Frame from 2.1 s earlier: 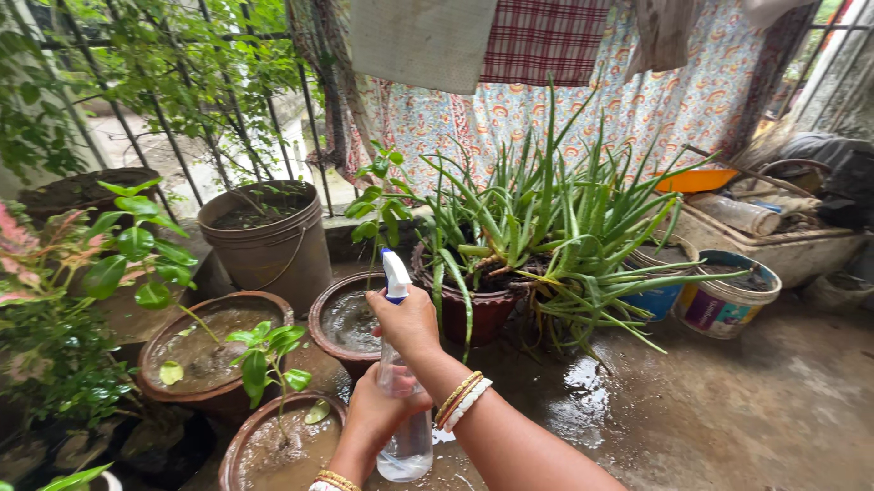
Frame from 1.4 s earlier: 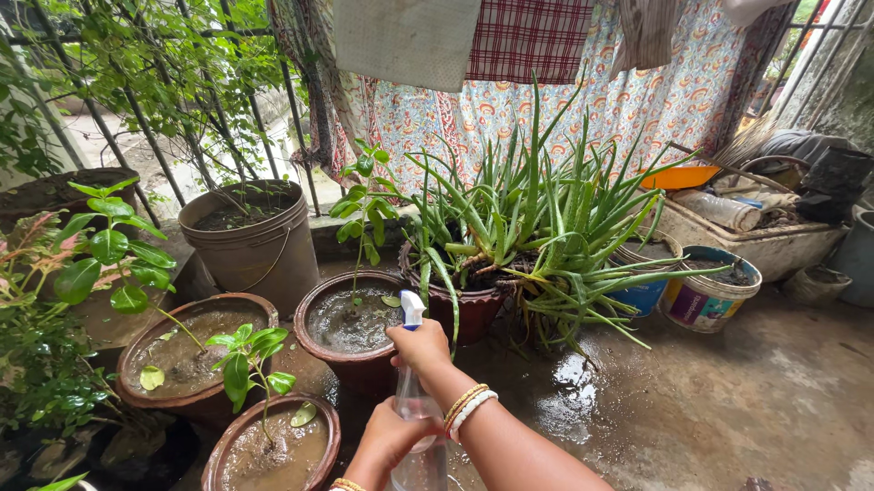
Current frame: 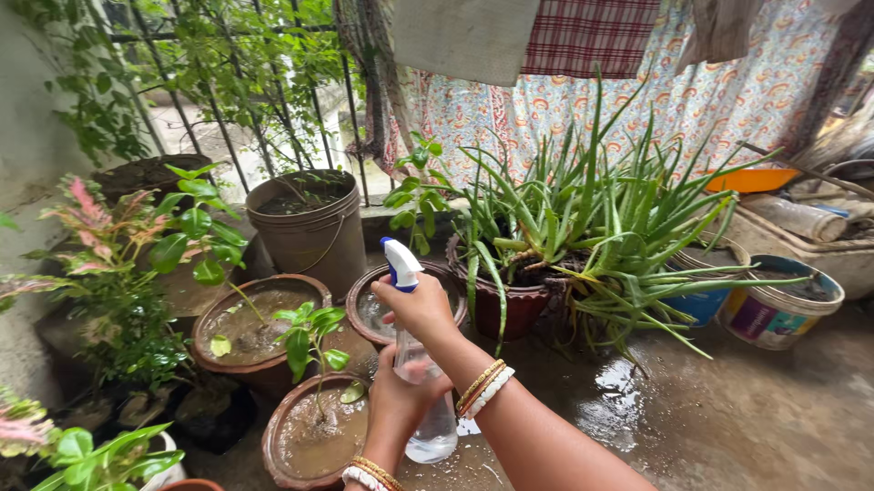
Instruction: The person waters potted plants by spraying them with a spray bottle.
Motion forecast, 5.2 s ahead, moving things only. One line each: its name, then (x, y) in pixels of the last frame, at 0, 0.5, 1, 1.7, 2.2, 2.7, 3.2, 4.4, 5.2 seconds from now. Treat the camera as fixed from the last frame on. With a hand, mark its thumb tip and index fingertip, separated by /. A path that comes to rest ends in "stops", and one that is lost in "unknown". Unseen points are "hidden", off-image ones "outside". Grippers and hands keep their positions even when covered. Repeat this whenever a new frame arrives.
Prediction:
clear spray bottle with white and blue nozzle: (417, 357) (387, 373) (349, 385) (304, 382) (307, 404) (310, 412) (290, 407) (168, 441) (165, 442)
left hand: (456, 378)/(408, 353) (430, 389)/(395, 378) (396, 398)/(367, 394) (349, 411)/(283, 370) (348, 438)/(324, 410) (349, 443)/(320, 417) (329, 430)/(304, 410) (219, 455)/(204, 430) (211, 463)/(211, 436)
right hand: (375, 287)/(382, 287) (339, 303)/(350, 311) (295, 318)/(311, 325) (237, 308)/(253, 316) (249, 331)/(261, 327) (248, 340)/(261, 344) (214, 336)/(233, 342) (37, 383)/(72, 367) (36, 382)/(76, 373)

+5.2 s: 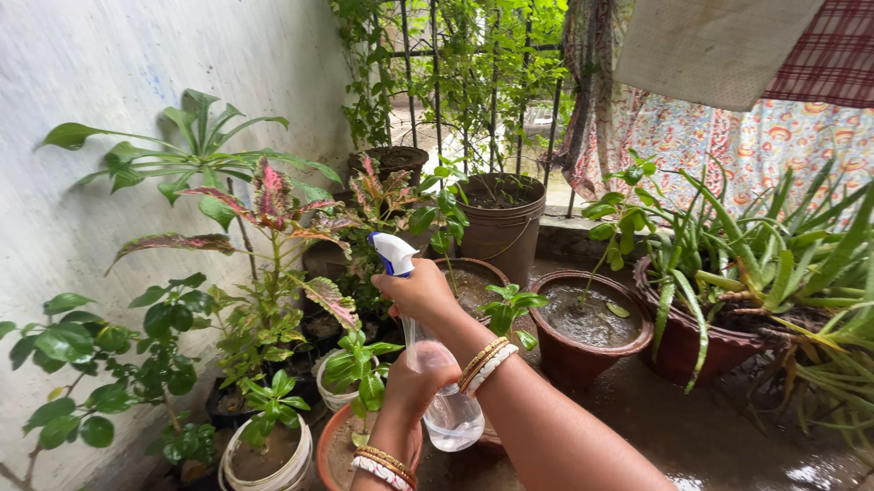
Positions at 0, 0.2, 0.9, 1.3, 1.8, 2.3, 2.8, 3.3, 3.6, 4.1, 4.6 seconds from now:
clear spray bottle with white and blue nozzle: (429, 346) (449, 349) (490, 367) (499, 366) (510, 365) (507, 364) (495, 356) (489, 351) (486, 350) (480, 357) (477, 360)
left hand: (458, 372)/(453, 355) (479, 374)/(475, 361) (521, 386)/(502, 379) (526, 390)/(512, 382) (536, 394)/(520, 383) (536, 389)/(516, 374) (529, 383)/(505, 372) (522, 374)/(494, 364) (520, 367)/(498, 360) (505, 367)/(499, 363) (506, 353)/(505, 356)
right hand: (372, 280)/(385, 283) (397, 281)/(409, 278) (453, 296)/(459, 300) (465, 301)/(471, 305) (475, 298)/(486, 307) (474, 297)/(478, 299) (462, 290)/(468, 290) (448, 286)/(456, 290) (441, 287)/(454, 277) (429, 298)/(440, 305) (427, 313)/(448, 321)

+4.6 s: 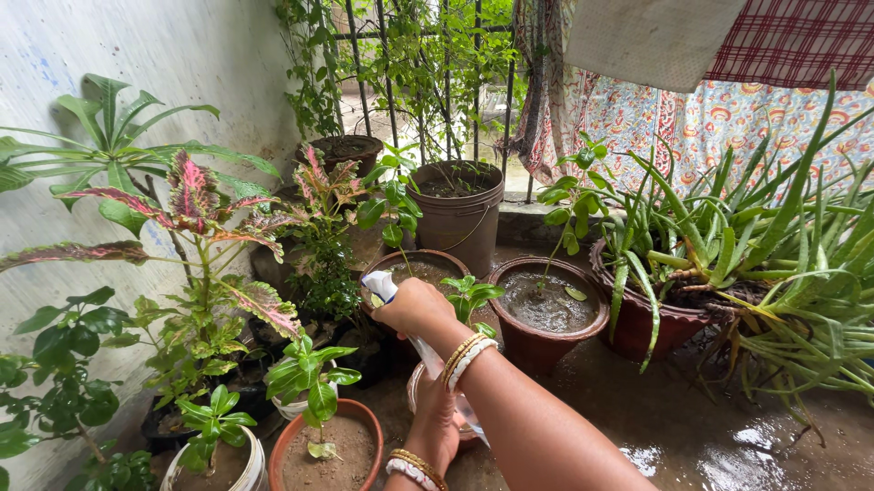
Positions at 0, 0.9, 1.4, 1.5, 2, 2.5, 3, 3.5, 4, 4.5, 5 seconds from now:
clear spray bottle with white and blue nozzle: (429, 360) (410, 350) (430, 349) (435, 352) (466, 358) (477, 358) (481, 363) (494, 378) (517, 390) (524, 400) (515, 388)
left hand: (458, 351)/(459, 352) (441, 348)/(440, 339) (464, 365)/(456, 351) (471, 369)/(467, 359) (499, 385)/(488, 369) (506, 383)/(501, 378) (511, 388)/(504, 387) (520, 395)/(516, 395) (545, 405)/(533, 400) (551, 404)/(547, 415) (536, 396)/(531, 395)
right hand: (373, 314)/(396, 321) (351, 301)/(367, 291) (381, 288)/(392, 293) (385, 291)/(402, 296) (419, 296)/(430, 302) (435, 294)/(440, 297) (443, 299)/(451, 302) (456, 306)/(464, 307) (479, 319)/(485, 326) (478, 335)/(487, 340) (465, 326)/(470, 329)

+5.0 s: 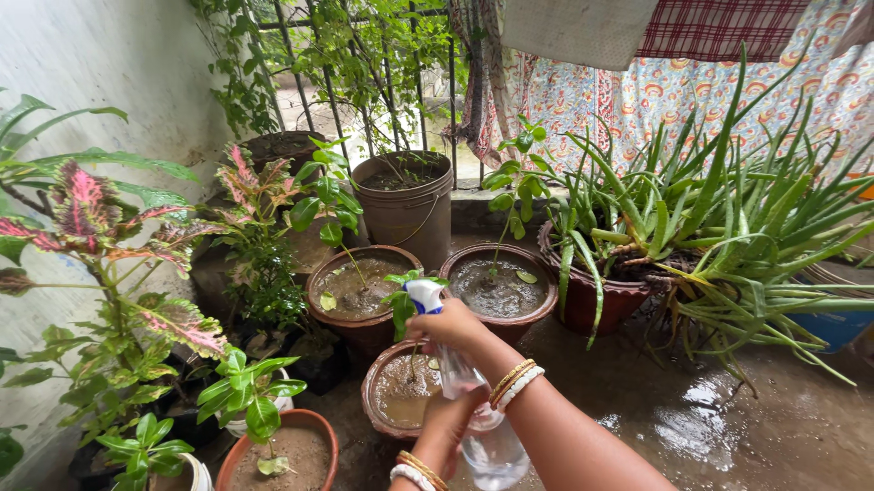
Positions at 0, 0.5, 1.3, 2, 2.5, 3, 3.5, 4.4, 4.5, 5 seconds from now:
clear spray bottle with white and blue nozzle: (464, 382) (468, 369) (397, 339) (359, 344) (336, 352) (350, 351) (386, 331) (382, 332) (387, 336) (418, 341)
left hand: (485, 389)/(481, 387) (495, 388)/(486, 383) (429, 347)/(415, 345) (390, 351)/(382, 349) (365, 354)/(368, 357) (377, 363)/(379, 361) (418, 363)/(383, 328) (414, 358)/(392, 339) (418, 359)/(403, 342) (450, 374)/(432, 352)
right hand: (410, 324)/(416, 327) (432, 300)/(436, 304) (344, 271)/(359, 279) (299, 278)/(318, 285) (277, 290)/(293, 288) (290, 289)/(305, 291) (335, 254)/(348, 265) (335, 261)/(345, 267) (343, 266)/(348, 271) (382, 271)/(389, 281)

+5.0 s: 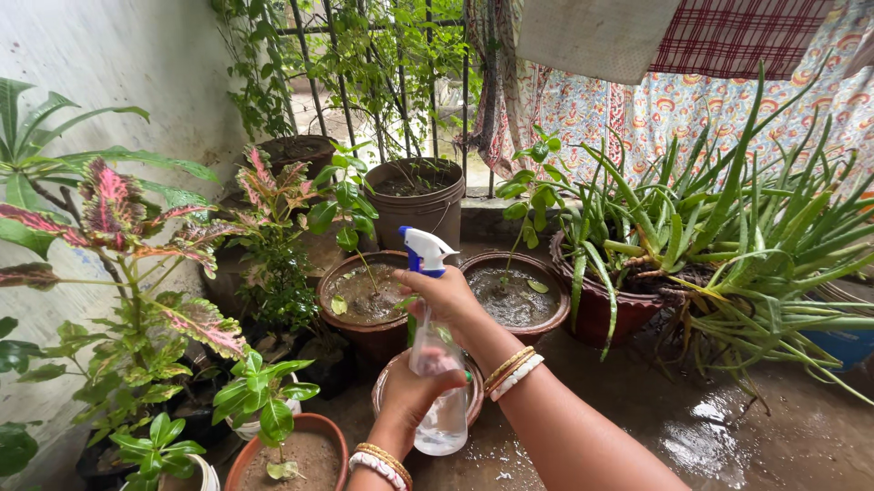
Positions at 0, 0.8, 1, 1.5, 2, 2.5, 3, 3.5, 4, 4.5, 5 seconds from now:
clear spray bottle with white and blue nozzle: (433, 345) (468, 341) (475, 338) (492, 330) (467, 322) (435, 331) (402, 338) (389, 342) stops
left hand: (465, 378)/(446, 356) (493, 368)/(480, 356) (502, 368)/(489, 350) (519, 354)/(500, 338) (494, 345)/(482, 335) (463, 355)/(451, 342) (432, 355)/(422, 344) (417, 359)/(408, 352) (419, 356)/(405, 342) (416, 356)/(406, 352) (416, 354)/(406, 344)
right hand: (398, 274)/(405, 284) (431, 271)/(437, 279) (440, 270)/(445, 277) (453, 261)/(458, 267) (425, 258)/(426, 256) (389, 259)/(399, 266) (354, 271)/(361, 267) (338, 275)/(347, 277) stops

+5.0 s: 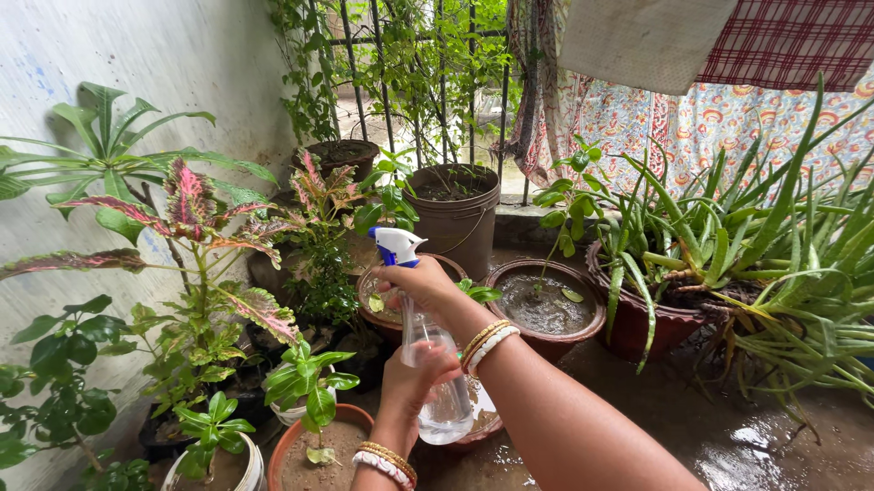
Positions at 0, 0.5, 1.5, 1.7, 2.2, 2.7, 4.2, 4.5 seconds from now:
clear spray bottle with white and blue nozzle: (425, 338) (426, 344) (437, 342) (441, 340) (450, 340) (468, 341) (531, 345) (539, 347)
left hand: (450, 353)/(439, 344) (455, 364)/(441, 351) (465, 361)/(455, 353) (468, 360)/(459, 351) (476, 360)/(466, 346) (493, 362)/(480, 348) (558, 375)/(544, 362) (565, 375)/(552, 359)
right hand: (375, 273)/(382, 275) (379, 278)/(388, 274) (390, 278)/(396, 279) (393, 273)/(401, 276) (405, 274)/(409, 269) (426, 270)/(433, 273) (500, 277)/(505, 280) (515, 273)/(517, 283)

